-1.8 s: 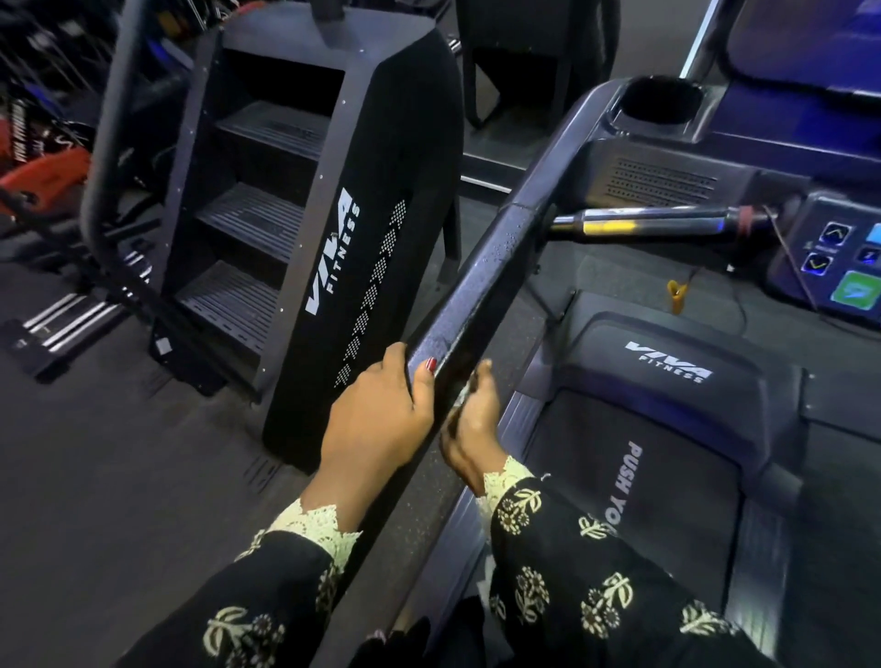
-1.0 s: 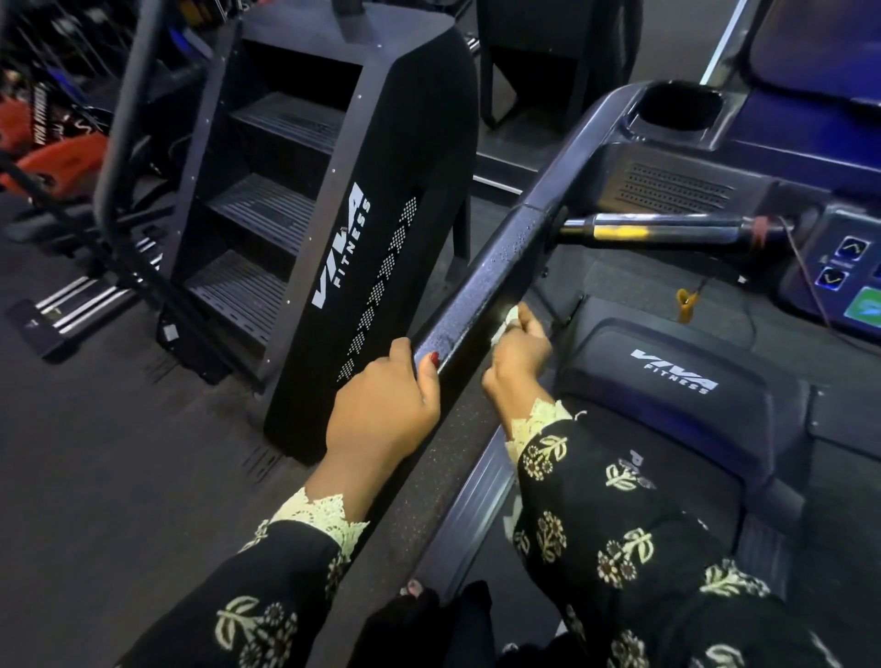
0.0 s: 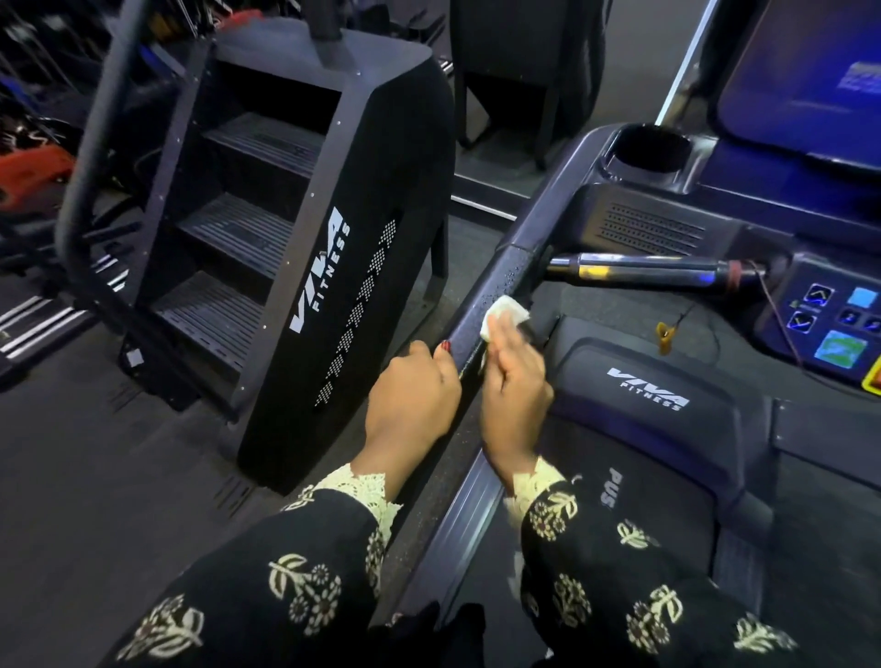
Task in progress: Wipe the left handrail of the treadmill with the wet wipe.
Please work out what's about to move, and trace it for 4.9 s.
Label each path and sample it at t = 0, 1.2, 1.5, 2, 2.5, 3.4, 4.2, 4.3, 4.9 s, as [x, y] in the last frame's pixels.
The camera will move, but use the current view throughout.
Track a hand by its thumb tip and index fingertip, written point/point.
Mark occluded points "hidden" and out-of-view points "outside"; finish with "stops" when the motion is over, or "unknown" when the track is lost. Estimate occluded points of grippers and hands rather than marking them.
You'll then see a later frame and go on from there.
white wet wipe: [502, 315] hidden hidden hidden hidden [525, 300] [533, 291] [531, 295] [537, 251]
left hand: [440, 339]/[429, 361] [372, 357]/[403, 373] [363, 353]/[394, 372] [391, 337]/[420, 362] [422, 306]/[454, 336] [461, 300]/[454, 323] [473, 289]/[461, 309] [473, 287]/[462, 307] [488, 259]/[480, 290]
right hand: [494, 352]/[497, 315] [425, 355]/[432, 357] [408, 398]/[420, 390] [425, 336]/[446, 343] [468, 264]/[488, 270] [514, 323]/[522, 295] [524, 283]/[526, 290] [523, 291]/[523, 294] [522, 280]/[535, 256]

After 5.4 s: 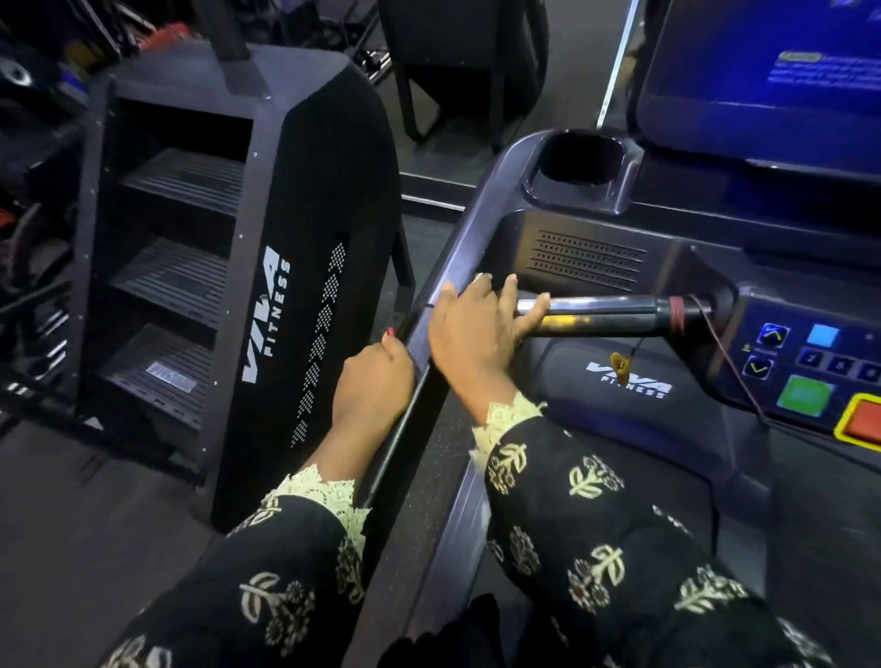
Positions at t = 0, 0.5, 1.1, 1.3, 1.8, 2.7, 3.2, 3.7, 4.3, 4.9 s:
white wet wipe: [458, 335] [465, 349] [460, 328] [459, 279] [447, 256] hidden hidden [489, 240] [494, 252] [498, 262]
left hand: [385, 330]/[391, 361] [388, 327]/[392, 357] [405, 321]/[406, 350] [403, 324]/[406, 350] [395, 330]/[401, 357] [385, 338]/[392, 367] [371, 336]/[377, 363] [406, 296]/[405, 323] [425, 273]/[419, 282] [424, 274]/[421, 285]
right hand: [458, 288]/[492, 281] [458, 363]/[463, 344] [455, 356]/[464, 327] [458, 320]/[461, 280] [446, 290]/[444, 254] [405, 293]/[418, 304] [401, 283]/[421, 282] [444, 285]/[500, 260] [494, 287]/[498, 284] [495, 270]/[495, 268]

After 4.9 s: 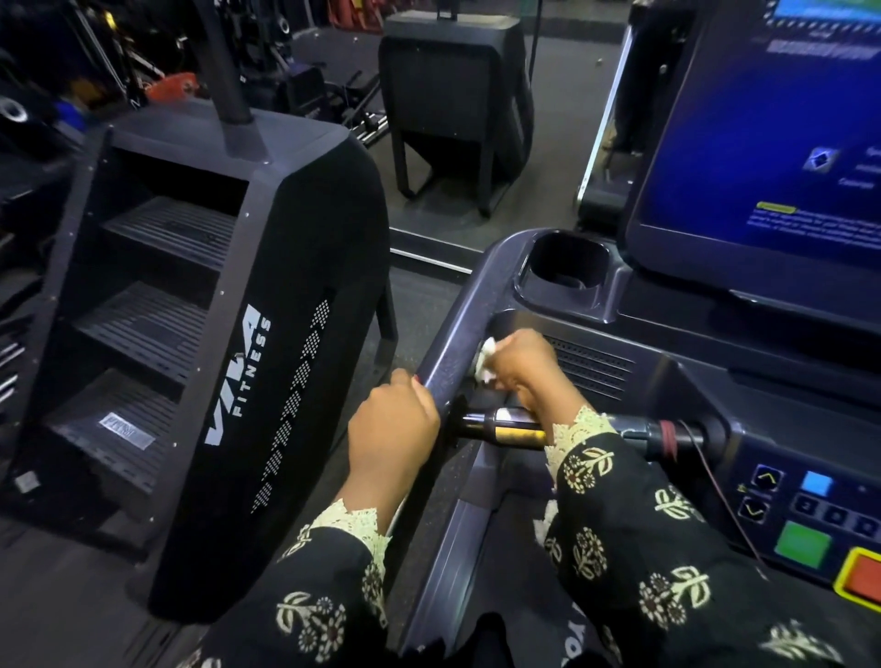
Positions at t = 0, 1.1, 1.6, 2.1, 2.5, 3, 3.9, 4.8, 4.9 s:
white wet wipe: [486, 359] [457, 391] [458, 447] [451, 449] [464, 347] [427, 358] [396, 425] [485, 323] [494, 318]
left hand: [411, 377]/[407, 384] [412, 374]/[407, 384] [412, 376]/[408, 392] [412, 375]/[408, 389] [412, 378]/[409, 399] [400, 383]/[404, 397] [342, 383]/[372, 402] [426, 349]/[418, 368] [428, 347]/[418, 365]
right hand: [483, 368]/[483, 364] [465, 424]/[452, 419] [463, 445]/[457, 445] [451, 464]/[439, 462] [460, 366]/[454, 354] [447, 386]/[420, 378] [390, 393]/[401, 395] [498, 335]/[497, 322] [511, 322]/[513, 314]

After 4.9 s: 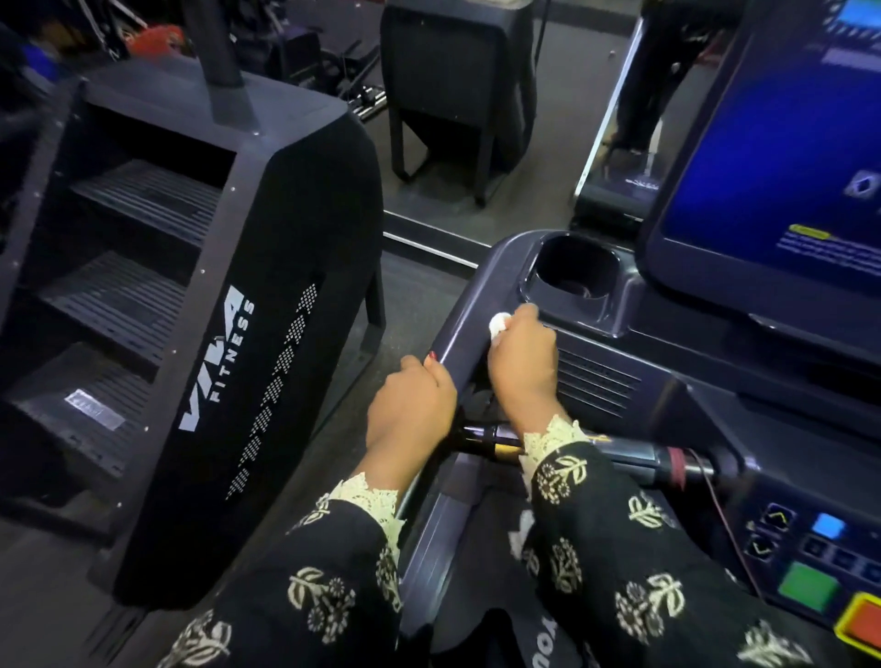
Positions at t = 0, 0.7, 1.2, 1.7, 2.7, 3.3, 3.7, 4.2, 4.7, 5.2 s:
white wet wipe: [498, 325] [515, 394] [555, 396] [565, 403] [603, 343] [610, 416] [540, 403] [608, 349] [640, 383] [682, 428]
left hand: [427, 354]/[414, 370] [479, 363]/[444, 319] [477, 367]/[444, 318] [478, 367]/[446, 318] [479, 367]/[448, 319] [504, 390]/[487, 328] [508, 395]/[492, 343] [552, 406]/[532, 361] [586, 435]/[559, 437] [576, 420]/[553, 434]
right hand: [516, 332]/[518, 323] [531, 381]/[522, 385] [564, 382]/[558, 381] [568, 391]/[576, 396] [626, 353]/[616, 335] [620, 395]/[615, 397] [553, 414]/[548, 408] [635, 369]/[622, 359] [647, 437]/[647, 440] [724, 432]/[712, 415]

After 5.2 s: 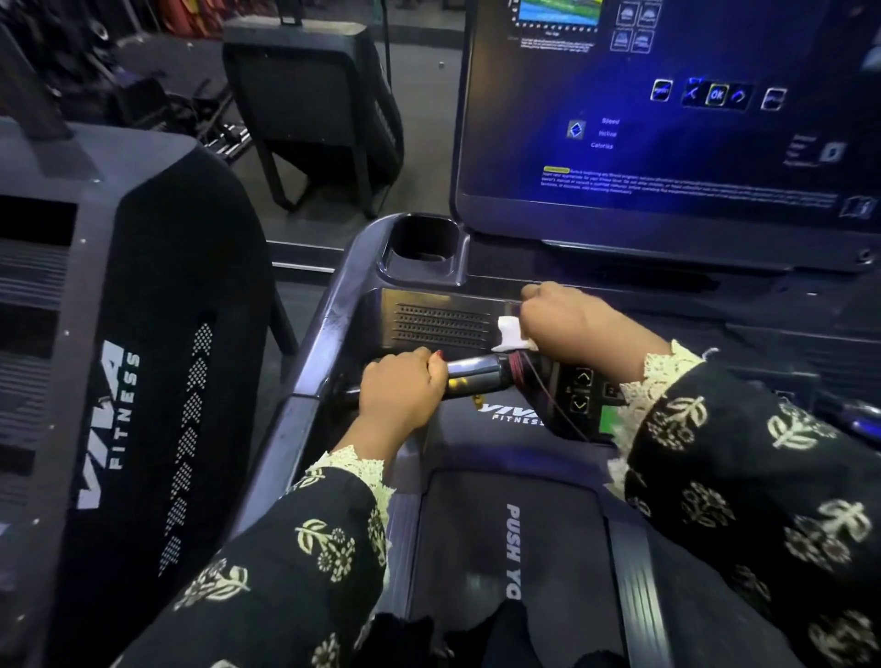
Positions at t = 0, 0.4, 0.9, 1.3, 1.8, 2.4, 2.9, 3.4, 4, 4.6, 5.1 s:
white wet wipe: [512, 335] [528, 368] [505, 400] [522, 409] [509, 333] [442, 350] [420, 356] [415, 363] [409, 372] [392, 380] [373, 368]
left hand: [436, 353]/[426, 372] [436, 352]/[426, 371] [435, 352]/[429, 373] [434, 352]/[427, 374] [434, 349]/[425, 371] [428, 351]/[421, 375] [359, 358]/[371, 332] [343, 365]/[325, 328] [344, 365]/[320, 327] [343, 362]/[339, 319] [319, 357]/[332, 324]
right hand: [537, 327]/[531, 319] [553, 412]/[559, 412] [518, 421]/[523, 417] [553, 402]/[550, 393] [506, 371]/[505, 373] [483, 383]/[474, 351] [449, 385]/[437, 361] [399, 390]/[427, 377] [450, 394]/[425, 370] [439, 408]/[401, 379] [339, 410]/[356, 395]

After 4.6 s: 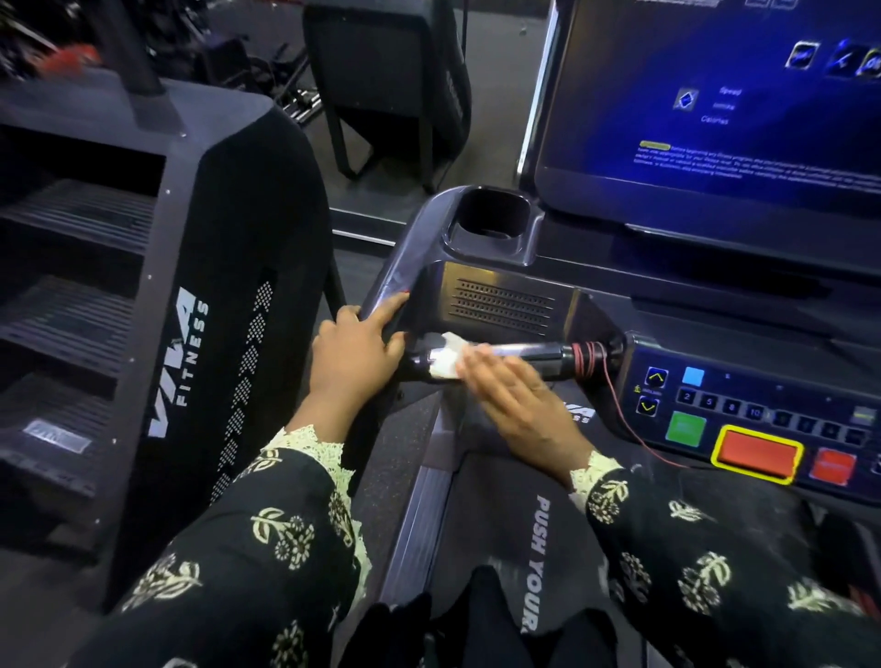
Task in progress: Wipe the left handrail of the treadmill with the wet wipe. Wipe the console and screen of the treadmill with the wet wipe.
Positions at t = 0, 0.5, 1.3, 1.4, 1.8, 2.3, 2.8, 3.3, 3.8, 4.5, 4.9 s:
white wet wipe: [447, 355] [430, 342] [401, 319] [410, 266] [389, 270] [404, 230] [415, 229] [426, 206] hidden hidden [400, 209]
left hand: [399, 332]/[400, 288] [377, 324]/[392, 292] [373, 307]/[371, 284] [371, 302]/[371, 282] [372, 282]/[378, 268] [379, 273]/[378, 265] [385, 258]/[386, 272] [386, 255]/[385, 265] [374, 265]/[381, 278] [323, 251]/[339, 275] [393, 249]/[389, 242]
right hand: [492, 390]/[457, 356] [391, 379]/[408, 367] [418, 331]/[404, 321] [435, 275]/[423, 263] [423, 268]/[403, 266] [417, 220]/[395, 217] [404, 245]/[389, 235] [434, 216]/[423, 210] [398, 240]/[386, 252] [379, 261]/[393, 270] [407, 236]/[401, 221]

